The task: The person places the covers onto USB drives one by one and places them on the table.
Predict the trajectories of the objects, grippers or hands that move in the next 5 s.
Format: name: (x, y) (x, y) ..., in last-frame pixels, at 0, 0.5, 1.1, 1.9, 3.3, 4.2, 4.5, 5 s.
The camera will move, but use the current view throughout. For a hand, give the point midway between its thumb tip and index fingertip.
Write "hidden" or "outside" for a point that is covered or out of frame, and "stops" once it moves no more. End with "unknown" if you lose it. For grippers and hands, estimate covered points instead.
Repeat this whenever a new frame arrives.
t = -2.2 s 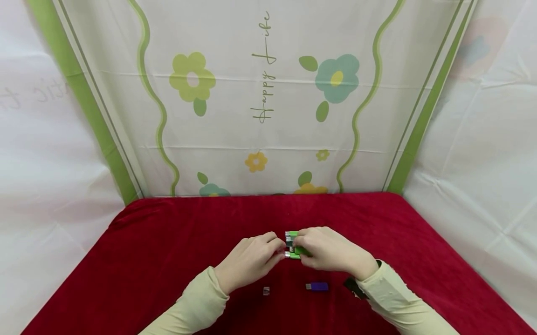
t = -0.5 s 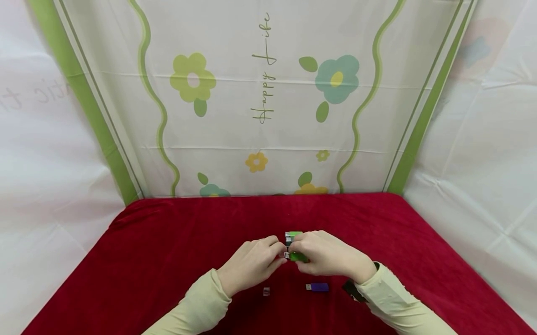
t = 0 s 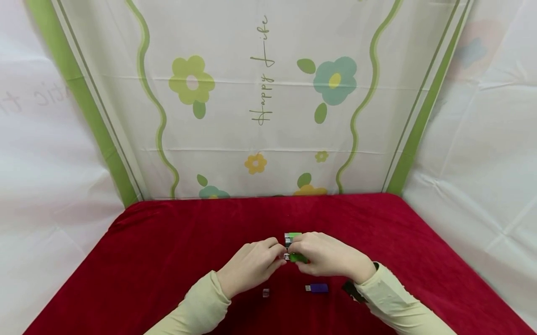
left hand: (285, 264) (285, 263) (284, 260) (283, 258) (280, 261) (272, 263) (271, 263) (271, 269)
right hand: (299, 264) (291, 261) (293, 259) (292, 258) (301, 260) (298, 265) (301, 266) (308, 275)

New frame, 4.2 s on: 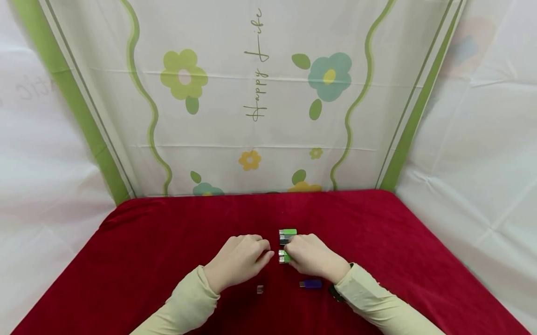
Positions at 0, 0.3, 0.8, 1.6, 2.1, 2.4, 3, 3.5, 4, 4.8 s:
purple USB drive: (311, 284) (311, 284) (311, 284) (309, 283) (306, 282) (301, 272) (291, 247) (296, 238) stops
left hand: (266, 260) (265, 261) (265, 267) (263, 270) (263, 270) (262, 269) (263, 275) (257, 276) (259, 292) (259, 300)
right hand: (293, 262) (295, 263) (302, 272) (315, 289) (313, 286) (307, 276) (297, 253) (301, 244) (304, 243) unknown

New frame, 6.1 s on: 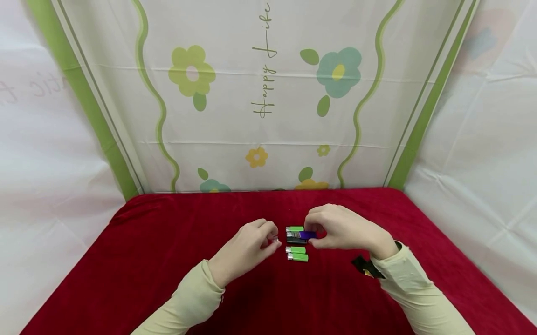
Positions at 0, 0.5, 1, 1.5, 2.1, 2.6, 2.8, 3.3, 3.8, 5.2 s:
purple USB drive: (306, 234) (303, 236) (298, 240) (297, 241) (296, 243) (295, 243) (295, 244) (295, 244) (294, 244) (296, 261)
clear USB cap: (276, 241) (282, 239) (285, 242) (285, 243) (286, 245) (285, 243) (286, 244) (285, 245) (285, 245) (288, 263)
left hand: (278, 246) (283, 244) (285, 247) (286, 250) (287, 252) (285, 249) (285, 250) (285, 251) (284, 251) (277, 264)
right hand: (311, 241) (308, 242) (304, 246) (303, 248) (300, 251) (300, 250) (300, 250) (299, 252) (297, 253) (306, 265)

